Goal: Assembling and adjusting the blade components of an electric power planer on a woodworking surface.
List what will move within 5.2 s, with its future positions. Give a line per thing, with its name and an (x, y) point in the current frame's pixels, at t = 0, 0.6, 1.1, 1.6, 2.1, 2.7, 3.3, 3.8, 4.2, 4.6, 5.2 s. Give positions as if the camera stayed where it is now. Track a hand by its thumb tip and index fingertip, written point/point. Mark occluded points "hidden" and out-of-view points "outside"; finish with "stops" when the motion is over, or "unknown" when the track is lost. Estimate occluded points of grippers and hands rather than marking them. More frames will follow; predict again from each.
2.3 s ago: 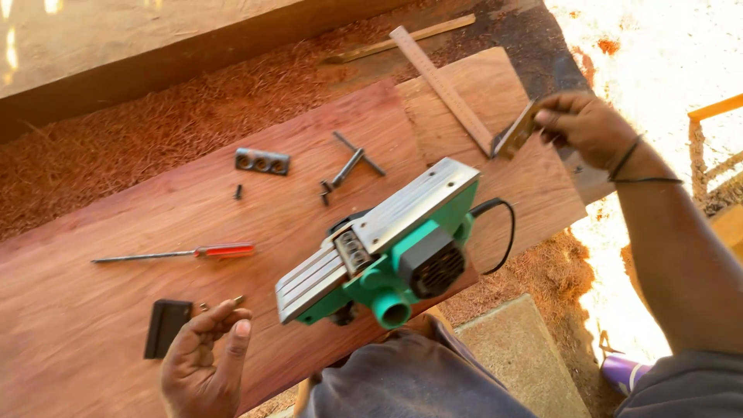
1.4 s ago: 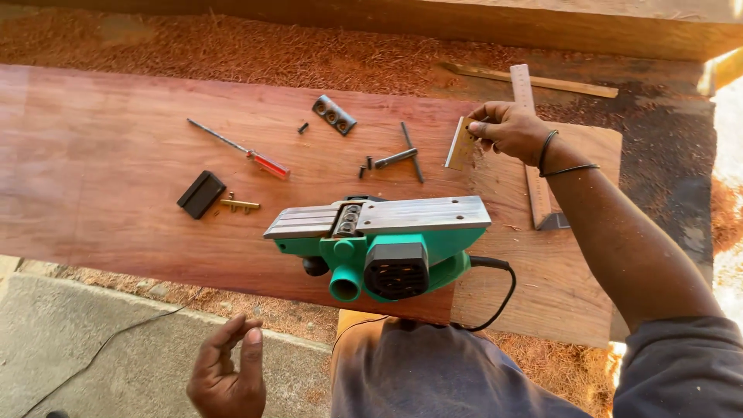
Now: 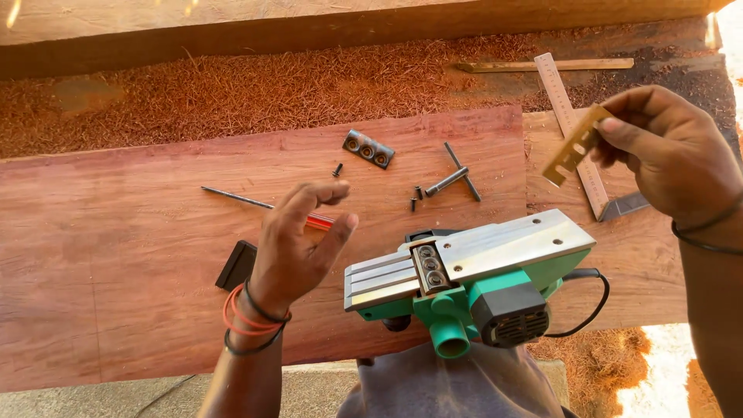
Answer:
slotted planer blade: (577, 146) (530, 143) (514, 135) (517, 131) (508, 143) (490, 158) stops
metal try square: (577, 151) (577, 151) (577, 151) (577, 151) (577, 151) (577, 151) (570, 139) (597, 102) (447, 218) (442, 230) (441, 228)
left hand: (352, 217)/(343, 190) (422, 313)/(422, 258) (426, 317)/(451, 284) (430, 314)/(435, 289) (424, 317)/(439, 285) (411, 353)/(395, 326) (443, 380)/(411, 350) (441, 323)/(435, 303) (427, 318)/(435, 299) (429, 313)/(433, 292) (426, 310)/(435, 288)
right hand: (613, 120)/(602, 114) (558, 124)/(543, 121) (536, 120)/(527, 116) (538, 117)/(529, 112) (511, 126)/(503, 122) (506, 72)/(515, 62) (576, 191)/(588, 186) (636, 160)/(631, 144) (485, 216)/(473, 201) (484, 227)/(474, 211) (481, 224)/(472, 208)

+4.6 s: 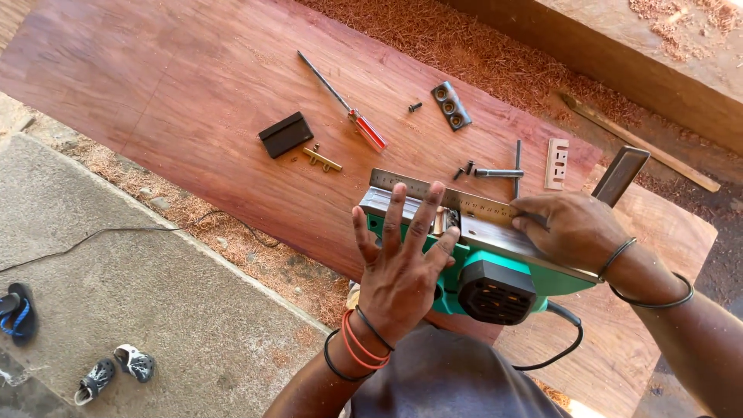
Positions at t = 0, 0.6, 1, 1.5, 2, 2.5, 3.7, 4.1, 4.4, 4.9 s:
left hand: (444, 250)/(457, 236) (442, 248)/(458, 237) (453, 254)/(440, 238) (447, 260)/(436, 234) (442, 258)/(439, 237) (443, 260)/(439, 237) (444, 254)/(437, 236) stops

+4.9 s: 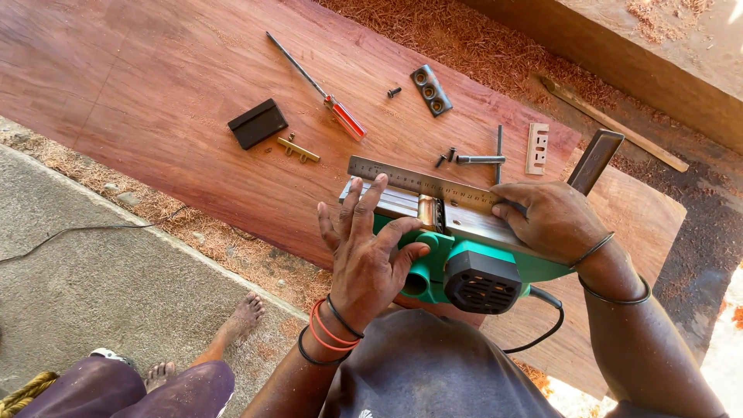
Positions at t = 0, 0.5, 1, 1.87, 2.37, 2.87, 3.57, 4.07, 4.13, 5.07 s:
green electric planer: (464, 248) (464, 248) (464, 248) (464, 248) (464, 248) (464, 248) (419, 236) (391, 223) (386, 224) (384, 237)
metal try square: (461, 194) (463, 195) (464, 195) (476, 195) (472, 188) (467, 182) (447, 187) (435, 197) (434, 199) (459, 211)
left hand: (427, 247)/(419, 227) (427, 249)/(422, 227) (425, 249)/(425, 229) (389, 305)/(365, 267) (404, 287)/(382, 253) (416, 301)/(405, 261) (425, 277)/(414, 281) (395, 256)/(375, 238) (394, 252)/(369, 235) (388, 259)/(366, 246)

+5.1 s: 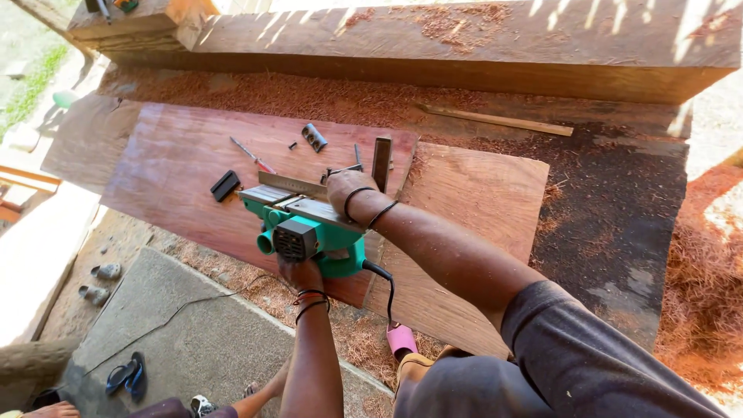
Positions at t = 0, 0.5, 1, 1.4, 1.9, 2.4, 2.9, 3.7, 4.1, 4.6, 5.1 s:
left hand: (305, 241)/(290, 236) (303, 240)/(291, 234) (306, 241)/(291, 236) (306, 241)/(293, 234) (308, 241)/(295, 234) (302, 239)/(291, 233) (292, 225)/(278, 217) (263, 268)/(251, 259) (306, 238)/(293, 230) (293, 243)/(279, 234) (308, 241)/(293, 231)

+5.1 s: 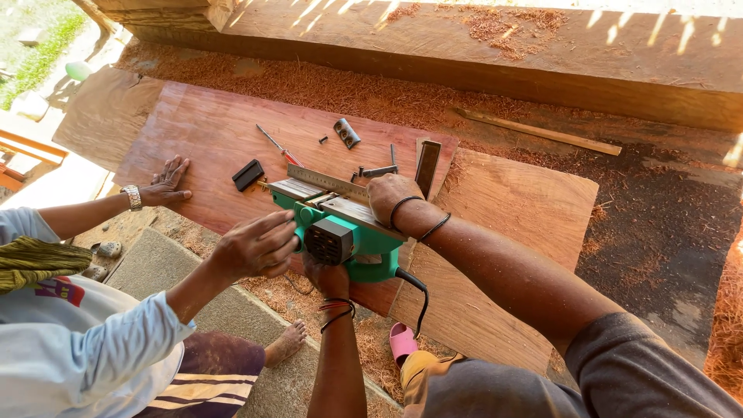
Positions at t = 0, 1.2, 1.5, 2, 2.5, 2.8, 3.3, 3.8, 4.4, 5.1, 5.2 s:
green electric planer: (337, 230) (351, 235) (358, 242) (350, 210) stops
metal try square: (341, 187) (505, 189) (504, 168) stops
T-handle socket wrench: (384, 171) (384, 171) (384, 171) (383, 167) (387, 168) (391, 174) (387, 170) (376, 152) stops
left hand: (334, 242)/(320, 232) (335, 253)/(322, 241) (342, 274)/(326, 255) (286, 236)/(283, 198) (297, 231)/(317, 189) (299, 232)/(318, 193) (300, 231)/(321, 193) (299, 231)/(316, 198) (301, 231)/(315, 199) (301, 226)/(322, 193) (301, 226)/(321, 195)
right hand: (380, 199)/(380, 204) (495, 221)/(519, 216) (412, 178)/(426, 173) (398, 173)/(403, 164) (403, 167)/(403, 165) (401, 171)/(403, 174) (393, 159)/(401, 156) (379, 150)/(390, 145) (373, 171)/(385, 166) (375, 187)/(390, 178) (377, 187)/(393, 179)

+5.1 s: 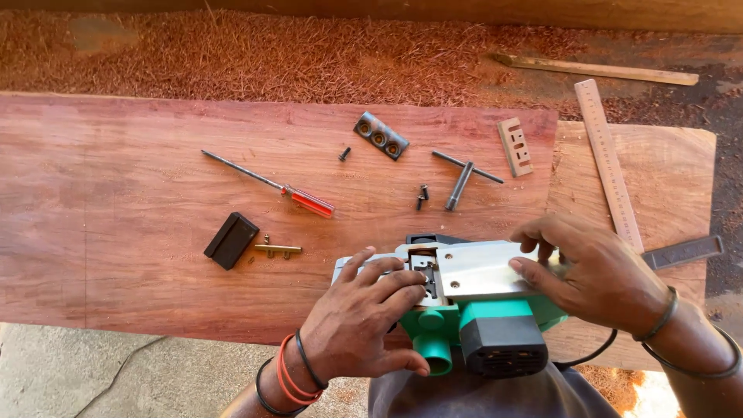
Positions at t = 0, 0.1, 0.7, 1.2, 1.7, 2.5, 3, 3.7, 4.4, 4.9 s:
three-hole blade clamp plate: (381, 136) (381, 136) (381, 136) (381, 136) (388, 146) outside (492, 276) (411, 283) (415, 279) (415, 279)
left hand: (428, 375)/(421, 295) (426, 373)/(422, 298) (417, 368)/(423, 300) (417, 378)/(441, 315) (409, 341)/(403, 271) (396, 339)/(403, 284) (412, 342)/(412, 289) (395, 333)/(390, 259) (412, 313)/(406, 265) (411, 315)/(411, 271)
right hand: (511, 267)/(516, 240) (510, 263)/(517, 238) (524, 233)/(535, 213) (416, 167)/(400, 132) (400, 171)/(382, 116) outside (517, 319)/(479, 222) (431, 322)/(402, 253) (436, 290)/(417, 228) (430, 203)/(421, 198)

